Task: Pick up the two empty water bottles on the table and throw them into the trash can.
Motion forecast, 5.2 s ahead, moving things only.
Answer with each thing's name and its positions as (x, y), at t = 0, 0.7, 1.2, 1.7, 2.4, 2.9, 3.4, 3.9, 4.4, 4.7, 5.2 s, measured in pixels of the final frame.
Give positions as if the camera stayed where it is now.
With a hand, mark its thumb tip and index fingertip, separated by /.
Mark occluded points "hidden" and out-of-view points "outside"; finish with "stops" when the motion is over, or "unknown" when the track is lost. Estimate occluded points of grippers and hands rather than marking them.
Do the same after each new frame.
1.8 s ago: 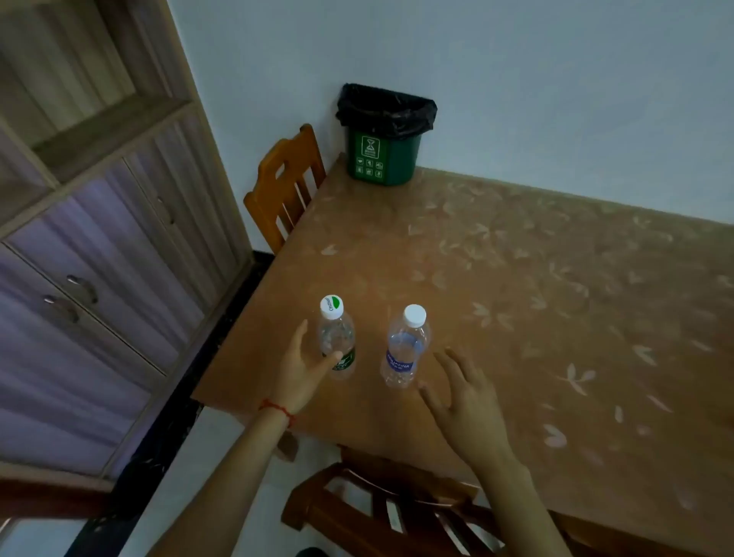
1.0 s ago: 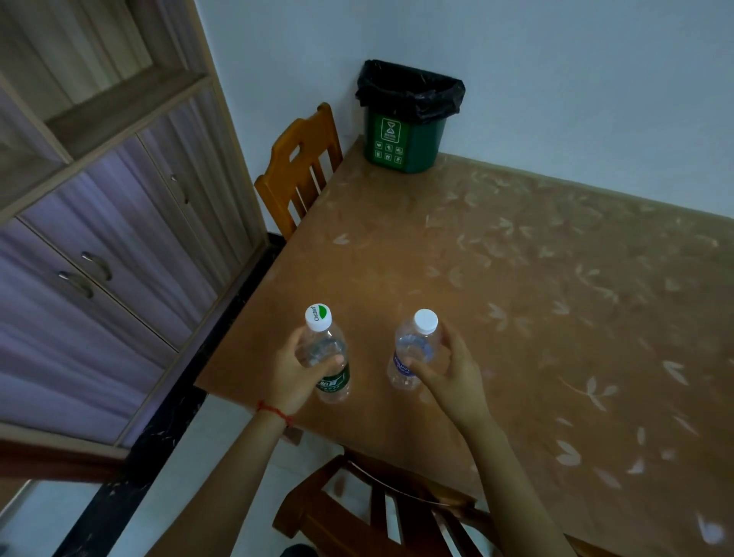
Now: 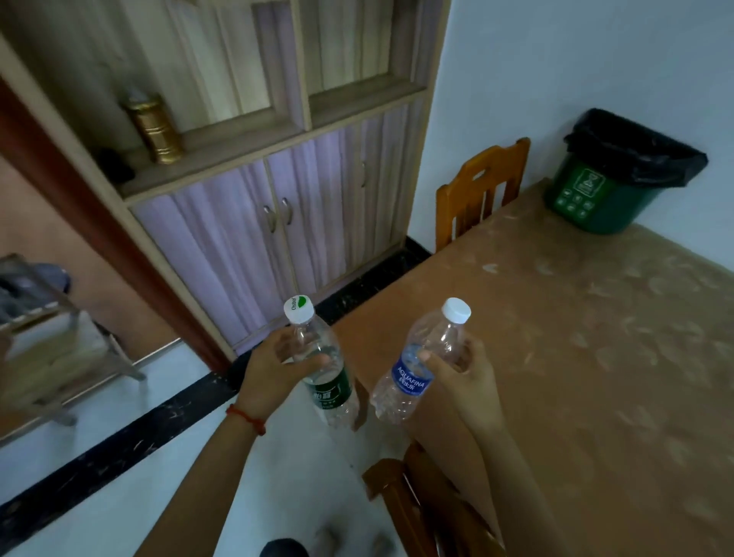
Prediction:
clear water bottle with green label: (321, 365) (90, 427) (33, 364) (129, 240) (236, 172) (287, 165) (360, 139) (411, 105) (449, 98) (475, 90) (520, 88)
clear water bottle with blue label: (420, 363) (204, 386) (161, 338) (204, 239) (270, 185) (312, 174) (392, 144) (436, 122) (470, 105) (495, 101) (534, 109)
left hand: (326, 359)/(314, 334) (101, 396)/(81, 378) (43, 338)/(28, 321) (135, 223)/(128, 208) (250, 161)/(256, 158) (298, 157)/(305, 155) (372, 132)/(375, 133) (420, 98)/(424, 103) (460, 95)/(463, 94) (485, 81)/(491, 91) (535, 78)/(543, 91)
right hand: (420, 355)/(441, 332) (202, 368)/(215, 336) (164, 323)/(169, 298) (208, 228)/(207, 209) (275, 177)/(287, 168) (317, 163)/(338, 166) (397, 132)/(414, 137) (442, 111)/(456, 118) (476, 91)/(490, 104) (505, 90)/(514, 98) (552, 96)/(558, 107)

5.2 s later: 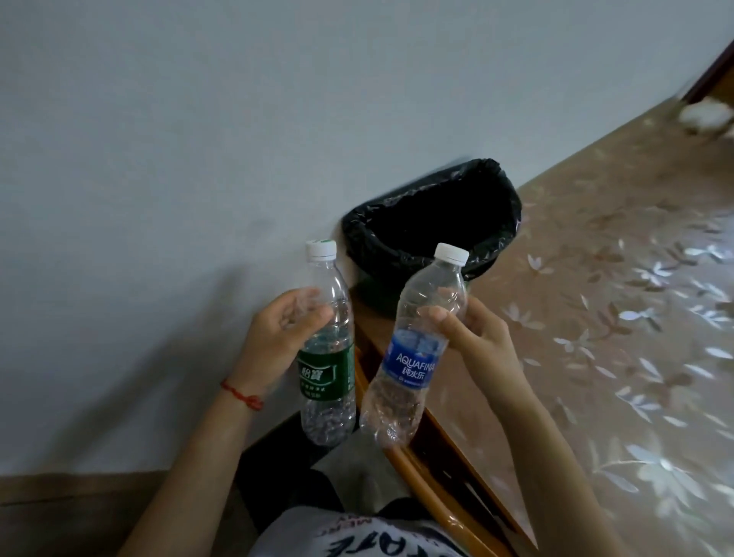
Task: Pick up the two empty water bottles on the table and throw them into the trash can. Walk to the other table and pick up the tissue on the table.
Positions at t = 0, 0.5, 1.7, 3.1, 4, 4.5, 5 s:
clear water bottle with green label: (326, 348) (356, 288) (369, 278) (455, 178) (441, 232) (441, 232) hidden
clear water bottle with blue label: (416, 348) (439, 293) (466, 200) hidden hidden hidden hidden
left hand: (335, 316)/(328, 291) (368, 236)/(372, 231) (383, 221)/(384, 221) (482, 123)/(467, 141) (469, 341)/(475, 301) (487, 385)/(498, 354) (571, 542)/(601, 509)
right hand: (435, 316)/(425, 299) (464, 254)/(462, 250) (469, 164)/(482, 181) (458, 315)/(483, 304) (482, 346)/(511, 340) (526, 440)/(565, 449) outside

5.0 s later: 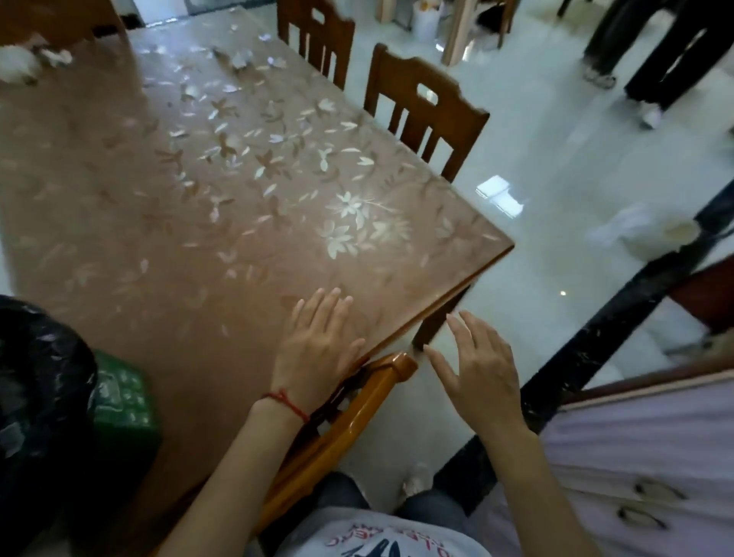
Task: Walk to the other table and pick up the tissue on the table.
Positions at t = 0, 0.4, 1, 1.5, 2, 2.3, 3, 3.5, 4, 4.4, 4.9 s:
left hand: (360, 336)/(342, 304) (495, 342)/(481, 309) (616, 353)/(592, 321) (670, 255)/(631, 249) (714, 193)/(676, 196) outside/(705, 171) (732, 101)/(695, 112) (692, 69)/(655, 89) (656, 63)/(621, 85) (610, 46)/(579, 70) (525, 8)/(503, 29)
right hand: (428, 338)/(451, 323) (577, 381)/(589, 379) (714, 402)/(714, 406) (715, 302)/(726, 310) outside outside outside outside/(731, 90) (690, 55)/(671, 67) (639, 38)/(624, 51) outside/(544, 12)

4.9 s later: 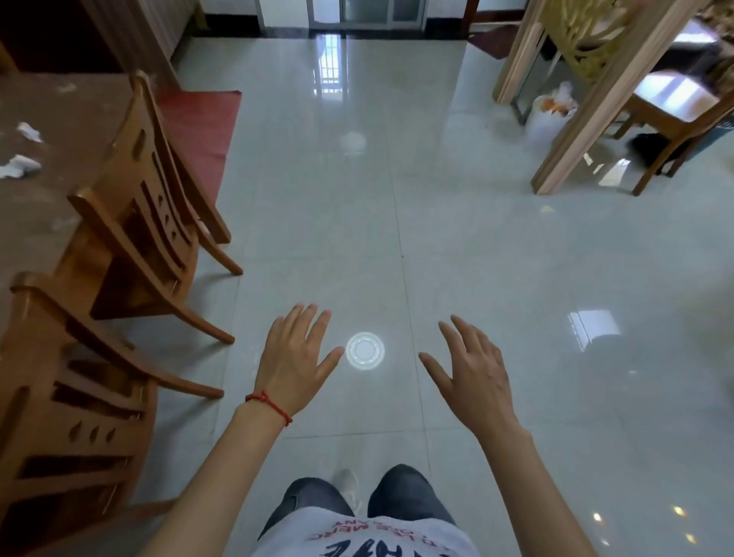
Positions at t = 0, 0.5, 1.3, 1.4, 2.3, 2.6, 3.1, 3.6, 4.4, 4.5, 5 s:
left hand: (341, 334)/(320, 328) (367, 185)/(345, 200) (346, 61)/(332, 83) (340, 53)/(326, 76) (268, 53)/(259, 87) (244, 60)/(236, 93) (140, 55)/(133, 88) (57, 66)/(53, 102) (40, 149)/(47, 152) (18, 141)/(25, 135) (16, 142)/(17, 154)
right hand: (424, 345)/(440, 333) (430, 185)/(440, 190) (391, 54)/(401, 70) (385, 47)/(395, 62) (286, 26)/(284, 43) (254, 33)/(248, 50) (162, 38)/(155, 46) (79, 39)/(74, 52) (28, 73)/(30, 89) stops

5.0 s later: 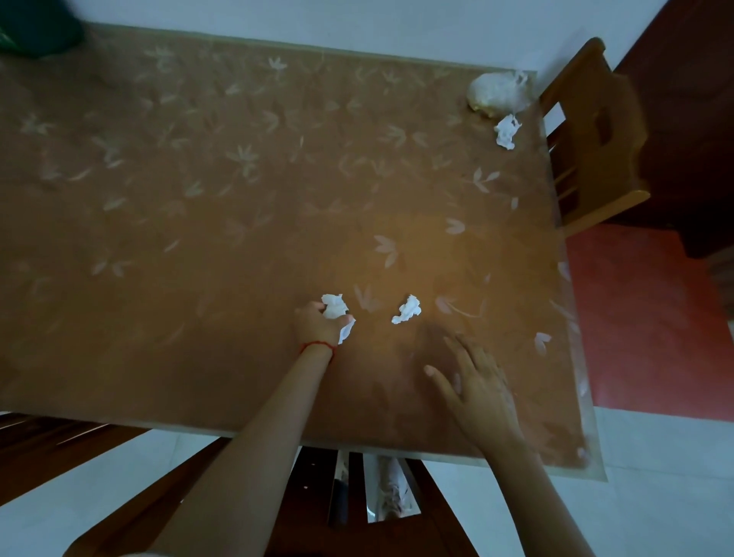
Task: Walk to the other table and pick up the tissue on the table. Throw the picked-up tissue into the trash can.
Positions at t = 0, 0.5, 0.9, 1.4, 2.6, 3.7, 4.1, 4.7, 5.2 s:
larger crumpled white tissue: (338, 316) (347, 328) (339, 328) (320, 334) (269, 382) outside outside outside outside
smaller crumpled white tissue: (407, 309) (407, 309) (407, 309) (400, 308) (370, 348) outside outside outside outside
left hand: (358, 319)/(344, 320) (344, 326)/(339, 320) (336, 326)/(330, 320) (317, 330)/(308, 324) (260, 384)/(249, 383) outside outside outside outside
right hand: (431, 363)/(444, 334) (420, 354)/(434, 332) (409, 316)/(404, 305) (394, 307)/(392, 310) (363, 347)/(361, 348) outside outside outside outside

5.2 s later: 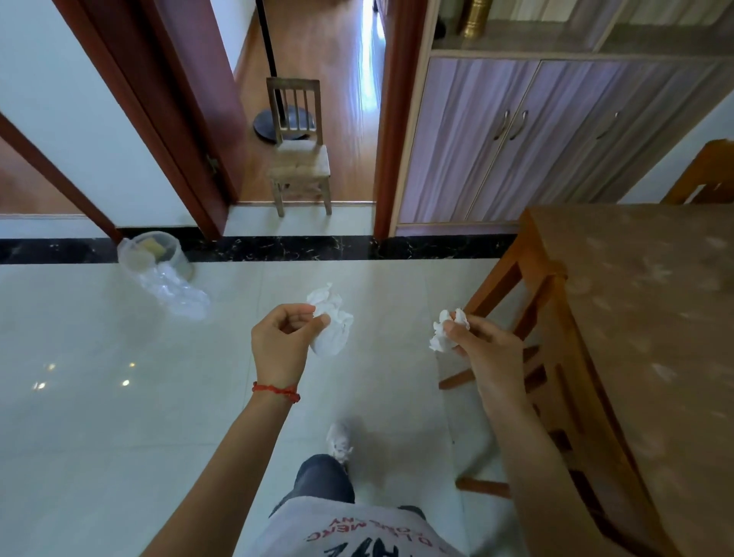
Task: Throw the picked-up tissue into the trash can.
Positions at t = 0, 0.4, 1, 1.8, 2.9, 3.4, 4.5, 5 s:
larger crumpled white tissue: (329, 322) (327, 205) (381, 104) (460, 68) (630, 63) (718, 53) outside outside
smaller crumpled white tissue: (448, 330) (421, 219) (448, 111) (495, 88) (664, 89) outside outside outside
left hand: (326, 314)/(316, 309) (324, 201)/(316, 193) (380, 101)/(376, 94) (461, 67)/(463, 58) (633, 64)/(637, 52) (721, 55)/(727, 42) outside outside
right hand: (445, 318)/(446, 320) (419, 214)/(420, 211) (445, 110)/(443, 104) (498, 87)/(497, 84) (669, 85)/(667, 87) outside outside outside

